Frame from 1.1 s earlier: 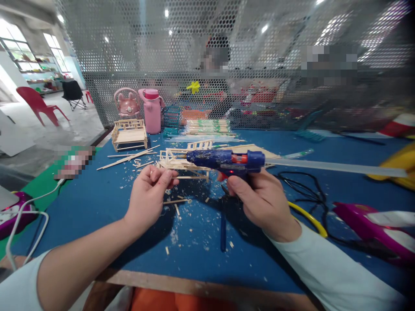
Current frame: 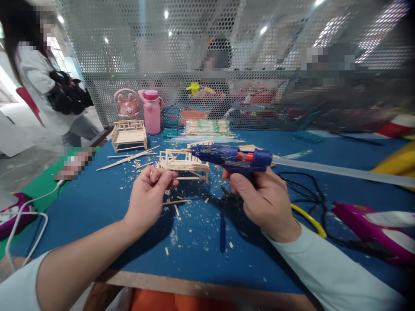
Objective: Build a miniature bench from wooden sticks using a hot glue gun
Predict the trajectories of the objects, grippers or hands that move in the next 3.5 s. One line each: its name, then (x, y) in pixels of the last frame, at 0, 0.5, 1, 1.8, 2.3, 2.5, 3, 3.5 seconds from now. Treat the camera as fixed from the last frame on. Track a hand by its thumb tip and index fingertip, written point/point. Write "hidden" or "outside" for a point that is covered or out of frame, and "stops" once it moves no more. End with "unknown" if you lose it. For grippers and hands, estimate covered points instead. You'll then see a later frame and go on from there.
blue hot glue gun: (236, 159) (233, 159) (237, 160) (234, 158) (260, 139) (268, 133) (263, 137) (243, 150)
partly built wooden stick bench: (185, 162) (185, 163) (185, 163) (185, 163) (188, 164) (188, 165) (192, 166) (199, 168)
left hand: (176, 170)/(156, 183) (176, 170)/(155, 183) (176, 171)/(156, 183) (176, 171)/(157, 183) (178, 171)/(157, 183) (177, 171)/(157, 184) (182, 175)/(162, 185) (187, 187)/(171, 190)

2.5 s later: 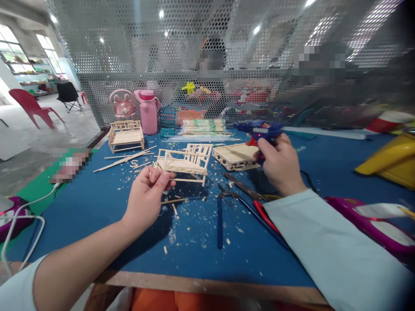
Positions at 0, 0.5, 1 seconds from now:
blue hot glue gun: (262, 131) (257, 135) (238, 149)
partly built wooden stick bench: (184, 164) (188, 165) (196, 167)
left hand: (174, 171)/(154, 183) (179, 174)/(159, 184) (184, 185)/(169, 189)
right hand: (257, 139)/(258, 139) (251, 144)/(252, 134) (246, 148)/(241, 138)

